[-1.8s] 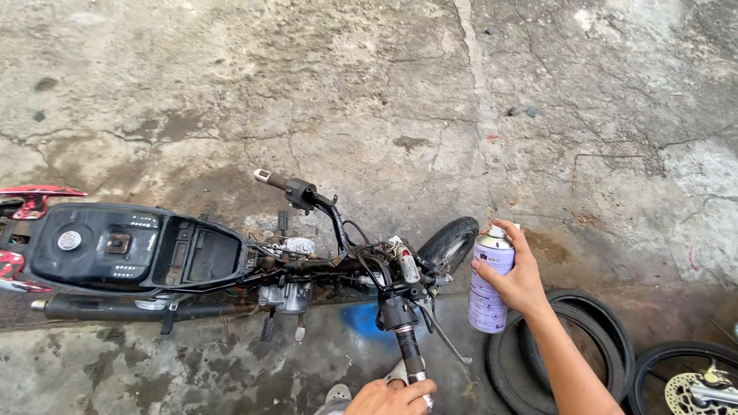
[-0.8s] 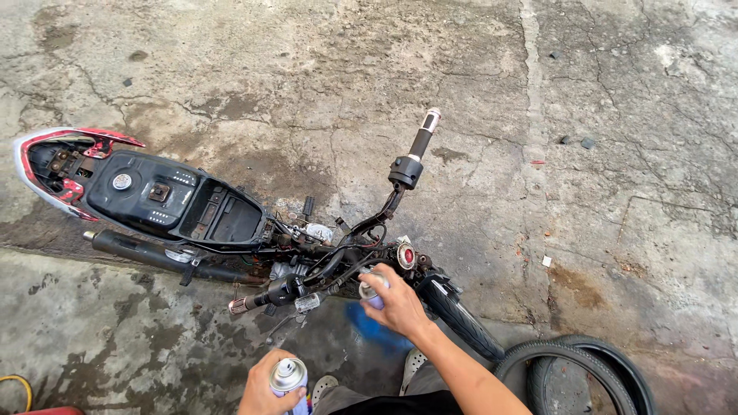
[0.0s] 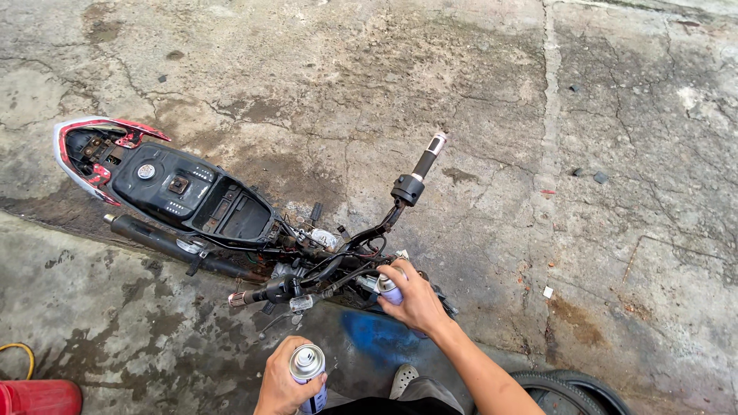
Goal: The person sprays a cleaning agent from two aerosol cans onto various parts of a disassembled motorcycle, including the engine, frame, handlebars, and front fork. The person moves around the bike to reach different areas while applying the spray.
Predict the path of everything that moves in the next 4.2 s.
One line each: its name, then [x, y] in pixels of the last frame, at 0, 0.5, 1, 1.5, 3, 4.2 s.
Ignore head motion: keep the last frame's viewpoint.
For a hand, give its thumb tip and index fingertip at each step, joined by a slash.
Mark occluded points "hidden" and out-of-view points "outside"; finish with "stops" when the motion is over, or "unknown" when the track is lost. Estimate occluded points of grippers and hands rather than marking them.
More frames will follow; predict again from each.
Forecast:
purple aerosol spray can: [387, 288] [431, 288] [445, 265] [408, 294] [395, 287] [388, 316]
purple aerosol spray can: [309, 373] [350, 375] [359, 378] [340, 376] [275, 368] [310, 389]
left hand: [324, 376]/[313, 350] [367, 375]/[350, 351] [376, 377]/[354, 352] [356, 373]/[333, 354] [296, 349]/[266, 326] [325, 367]/[301, 333]
right hand: [380, 300]/[379, 269] [407, 285]/[406, 254] [424, 262]/[419, 229] [390, 288]/[394, 258] [391, 299]/[377, 275] [367, 320]/[360, 284]

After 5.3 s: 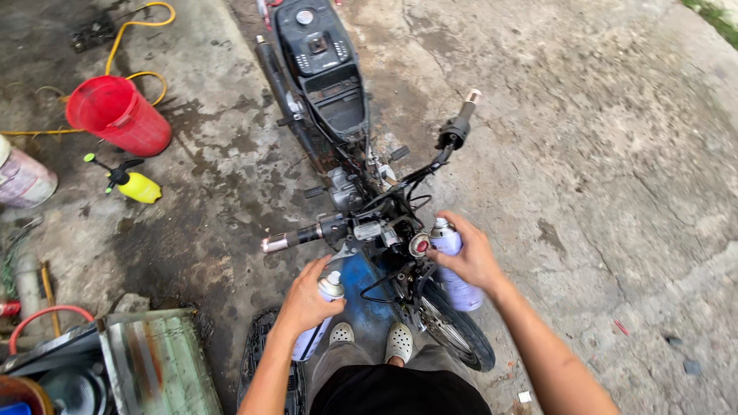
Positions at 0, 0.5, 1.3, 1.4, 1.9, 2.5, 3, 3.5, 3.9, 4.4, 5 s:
purple aerosol spray can: [454, 265] [425, 252] [434, 243] [443, 240] [447, 272] [434, 257] [442, 277] [444, 282] [473, 311] [475, 264] [444, 239]
purple aerosol spray can: [318, 316] [321, 321] [324, 320] [326, 321] [351, 341] [341, 335] [348, 335] [320, 318] [301, 301] [335, 319] [354, 319]
left hand: [343, 305]/[330, 256] [348, 311]/[337, 259] [351, 310]/[337, 260] [353, 311]/[337, 260] [380, 325]/[359, 268] [368, 319]/[350, 265] [375, 322]/[352, 266] [346, 308]/[332, 257] [325, 297]/[320, 249] [359, 303]/[335, 263] [362, 286]/[315, 263]
right hand: [429, 255]/[436, 214] [408, 249]/[414, 217] [418, 244]/[418, 211] [428, 235]/[436, 204] [418, 278]/[404, 252] [425, 269]/[426, 241] [413, 282]/[401, 259] [422, 271]/[433, 242] [450, 298]/[467, 260] [454, 258]/[455, 223] [444, 253]/[429, 235]

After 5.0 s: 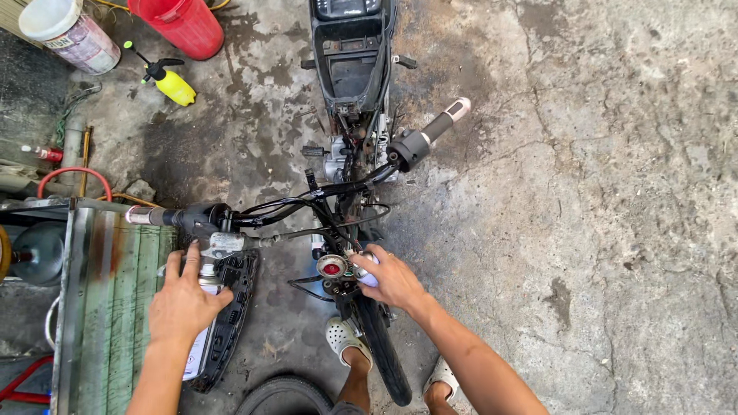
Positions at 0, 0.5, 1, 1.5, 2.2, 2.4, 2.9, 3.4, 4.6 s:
purple aerosol spray can: [370, 271] [397, 272] [404, 258] [401, 248] [409, 243] [406, 247] [410, 246] [407, 254] [393, 270]
purple aerosol spray can: [201, 323] [204, 322] [238, 323] [382, 360] [424, 330] [421, 324] [398, 280] [402, 281] [404, 324]
motorcycle handlebar and front fork assembly: [325, 219] [329, 216] [329, 234] [319, 238] [319, 238] [319, 238] [314, 241] [318, 238] [315, 222]
left hand: [231, 290]/[193, 245] [232, 292]/[196, 247] [249, 275]/[186, 247] [379, 339]/[325, 341] [408, 319]/[375, 348] [413, 306]/[374, 323] [405, 277]/[371, 278] [410, 279]/[375, 280] [408, 315]/[377, 336]
right hand: [363, 287]/[353, 260] [374, 286]/[356, 261] [396, 273]/[389, 251] [399, 263]/[386, 246] [395, 250]/[387, 234] [391, 257]/[381, 241] [398, 257]/[384, 243] [394, 262]/[385, 246] [390, 276]/[380, 275]

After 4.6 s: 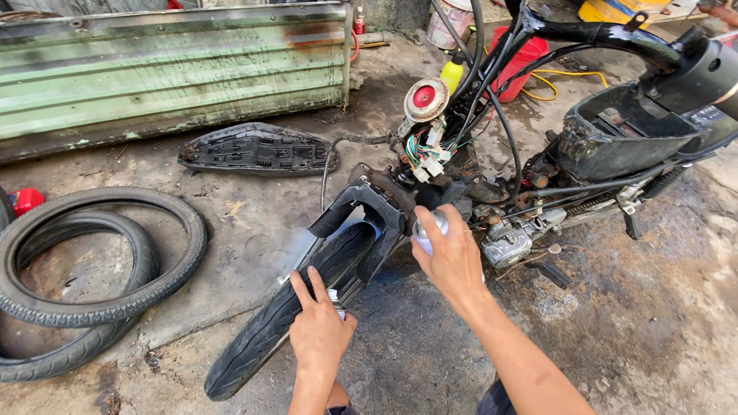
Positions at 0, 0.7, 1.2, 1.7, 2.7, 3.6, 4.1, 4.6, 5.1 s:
purple aerosol spray can: [430, 234] [439, 243] [455, 239] [444, 265] [455, 267] [485, 266] [504, 270] stops
purple aerosol spray can: [337, 311] [327, 339] [328, 338] [328, 340] [330, 328] [330, 341] [327, 336] [326, 335] [325, 330]
motorcycle handlebar and front fork assembly: [444, 127] [432, 128] [427, 128] [429, 131] [436, 136] [426, 136] [416, 134] stops
left hand: [351, 316]/[310, 271] [347, 317]/[306, 268] [344, 315]/[305, 267] [343, 315]/[307, 267] [346, 313]/[308, 267] [344, 314]/[306, 268] [337, 314]/[304, 265] stops
right hand: [415, 239]/[419, 211] [423, 250]/[430, 224] [439, 244]/[450, 217] [425, 254]/[429, 225] [432, 265]/[435, 246] [462, 271]/[476, 249] [482, 262]/[495, 235] [478, 266]/[499, 245] [481, 266]/[500, 245]

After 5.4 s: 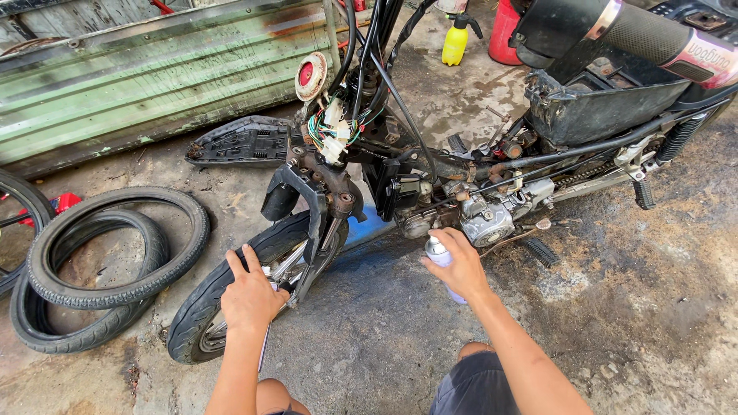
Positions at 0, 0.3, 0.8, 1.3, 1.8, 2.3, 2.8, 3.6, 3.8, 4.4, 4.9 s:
purple aerosol spray can: [446, 267] [450, 249] [428, 223] [459, 256] [478, 266] [434, 203] [428, 199] [457, 218] [480, 216] [462, 187] [467, 187]
purple aerosol spray can: [270, 309] [269, 310] [268, 309] [222, 320] [313, 275] [337, 160] [264, 327] [213, 297] [208, 282] [293, 214] [442, 177]
motorcycle handlebar and front fork assembly: [343, 110] [342, 109] [343, 108] [343, 104] [339, 106] [347, 97] [345, 103] [353, 103] [357, 102] [335, 96] [393, 79]
left hand: [280, 295]/[245, 250] [279, 294]/[246, 249] [282, 292]/[246, 248] [272, 276]/[236, 233] [332, 251]/[314, 196] [335, 179]/[326, 108] [308, 282]/[289, 243] [246, 250]/[254, 215] [250, 240]/[253, 206] [294, 220]/[286, 181] [437, 181]/[432, 102]
right hand: [425, 257]/[432, 230] [427, 232]/[443, 204] [409, 231]/[411, 202] [444, 229]/[473, 190] [461, 246]/[477, 205] [402, 185]/[414, 151] [393, 181]/[403, 147] [425, 202]/[438, 157] [455, 193]/[477, 151] [433, 173]/[437, 132] [449, 158]/[457, 138]

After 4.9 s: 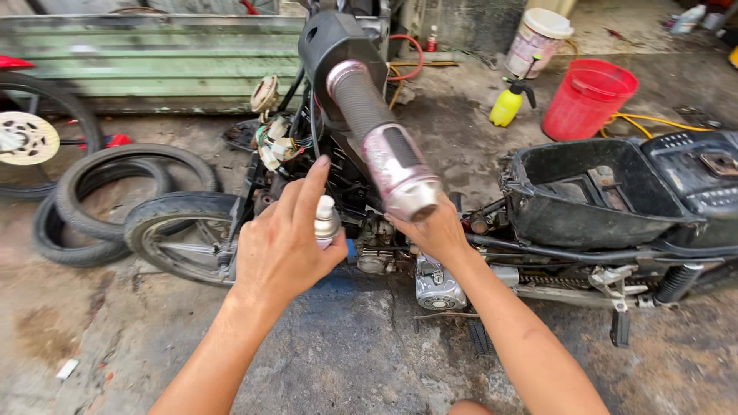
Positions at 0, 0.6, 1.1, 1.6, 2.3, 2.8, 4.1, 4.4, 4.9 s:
purple aerosol spray can: [394, 246] [408, 248] [397, 285] [383, 286] [363, 288] [375, 292] [388, 289] [415, 299] [435, 299]
purple aerosol spray can: [324, 228] [371, 242] [372, 243] [389, 249] [323, 302] [336, 329] [346, 342] [353, 345] [362, 342]
motorcycle handlebar and front fork assembly: [297, 127] [303, 137] [267, 148] [265, 144] [295, 127] stops
left hand: [330, 230]/[322, 158] [386, 248]/[406, 141] [392, 253]/[410, 145] [401, 257]/[414, 149] [335, 304]/[331, 272] [353, 320]/[351, 292] [365, 335]/[361, 308] [373, 340]/[367, 313] [383, 335]/[381, 307]
right hand: [386, 213]/[403, 197] [390, 253]/[394, 235] [386, 261]/[398, 254] [388, 272]/[394, 274] [362, 268]/[385, 263] [374, 273]/[395, 269] [380, 269]/[395, 259] [420, 273]/[444, 267] [434, 271]/[458, 263]

